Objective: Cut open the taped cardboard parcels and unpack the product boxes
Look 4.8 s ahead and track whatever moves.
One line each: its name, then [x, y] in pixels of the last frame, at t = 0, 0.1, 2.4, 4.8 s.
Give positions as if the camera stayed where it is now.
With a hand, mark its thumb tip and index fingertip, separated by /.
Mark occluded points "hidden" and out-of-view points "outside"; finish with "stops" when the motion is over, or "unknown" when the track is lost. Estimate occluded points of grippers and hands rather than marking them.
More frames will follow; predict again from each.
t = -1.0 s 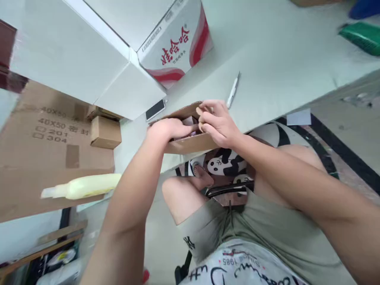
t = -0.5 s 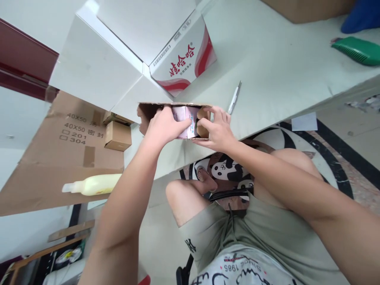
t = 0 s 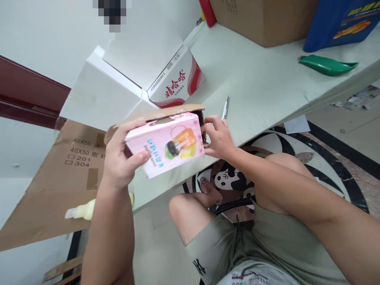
open brown cardboard box: [181, 117] [189, 127] [171, 132] [196, 72]
pink product box: [166, 145] [145, 150] [228, 77] hidden
left hand: [153, 152]/[145, 127] [126, 152]/[118, 126] [173, 147]/[176, 156] [156, 149]/[162, 158]
right hand: [190, 146]/[198, 133] [192, 142]/[201, 132] [233, 66]/[228, 73] [207, 80]/[223, 35]

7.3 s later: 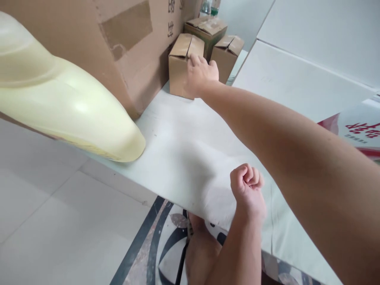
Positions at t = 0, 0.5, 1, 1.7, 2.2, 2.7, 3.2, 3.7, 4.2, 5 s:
plain brown cardboard parcel: [185, 65] [290, 150] outside outside outside outside outside outside outside outside
left hand: [249, 166]/[243, 184] [239, 168]/[236, 168] outside/[374, 207] outside outside/[378, 266] outside/[377, 251] outside outside outside outside
right hand: [188, 79]/[189, 62] [349, 162]/[343, 141] outside outside/[378, 221] outside/[378, 223] outside outside unknown

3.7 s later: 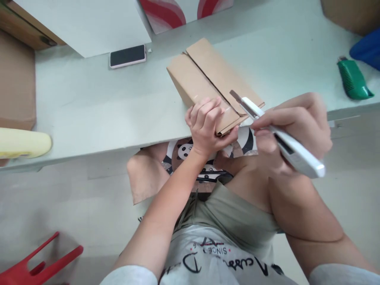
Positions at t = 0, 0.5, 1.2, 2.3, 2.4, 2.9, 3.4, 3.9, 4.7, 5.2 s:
plain brown cardboard parcel: [211, 85] [214, 84] [217, 84] [214, 87] [215, 86] [216, 89] [215, 91] [209, 108] [216, 115] [211, 108]
yellow product box: hidden hidden hidden [216, 90] [217, 89] [218, 87] [219, 81] [210, 102] [215, 117] [215, 108]
white utility knife: [279, 136] [264, 151] [260, 153] [317, 157] [300, 133] [265, 85] [284, 78] stops
left hand: [239, 127]/[222, 111] [236, 127]/[221, 111] [225, 125]/[223, 112] [232, 128]/[217, 114] [231, 128]/[217, 114] [229, 128]/[220, 113] [196, 59]/[193, 44] [179, 116]/[175, 109] [201, 112]/[198, 122] [204, 118]/[204, 112]
right hand: [259, 128]/[247, 133] [237, 150]/[246, 154] [243, 149]/[244, 156] [236, 141]/[237, 140] unknown

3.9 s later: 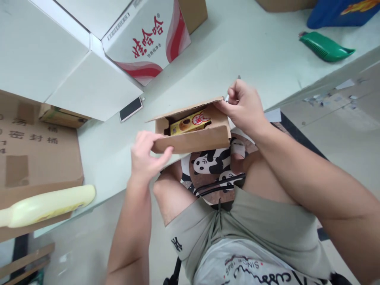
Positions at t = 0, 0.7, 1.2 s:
yellow product box: [190, 123] [192, 136] [195, 127]
left hand: [169, 143]/[165, 139] [178, 138]/[182, 144] [188, 138]/[188, 132]
right hand: [215, 102]/[223, 102] [206, 141]/[213, 136] [206, 136]/[211, 131]

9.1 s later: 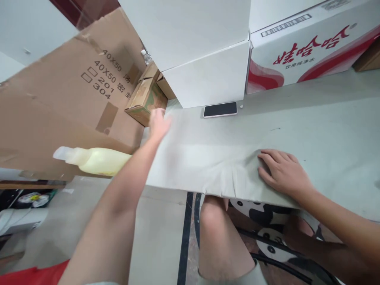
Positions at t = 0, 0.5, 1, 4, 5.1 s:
taped cardboard parcel with green print: [147, 101] [148, 100] [152, 102] [330, 181] [328, 180]
left hand: [170, 117]/[167, 112] [150, 106]/[131, 101] [161, 121]/[140, 115] [302, 228]/[301, 201] [300, 232]/[300, 201]
right hand: [259, 166]/[259, 157] [258, 164]/[259, 159] [260, 164]/[260, 159] [355, 209]/[363, 213] [360, 204]/outside

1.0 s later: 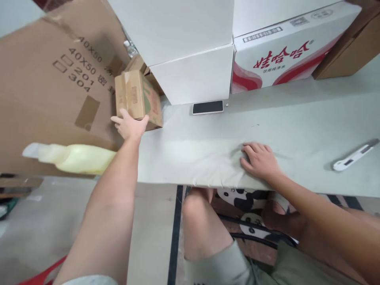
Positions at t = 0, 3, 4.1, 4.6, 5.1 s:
white utility knife: [354, 156] [339, 184] [333, 174] [347, 178] [362, 183]
taped cardboard parcel with green print: [138, 99] [290, 164] [289, 164] stops
left hand: [148, 119]/[125, 112] [270, 202]/[269, 181] [269, 205]/[269, 181] [273, 207]/[270, 180] [269, 204]/[270, 180]
right hand: [241, 157]/[242, 152] [302, 181]/[306, 183] [304, 176]/[315, 179] unknown

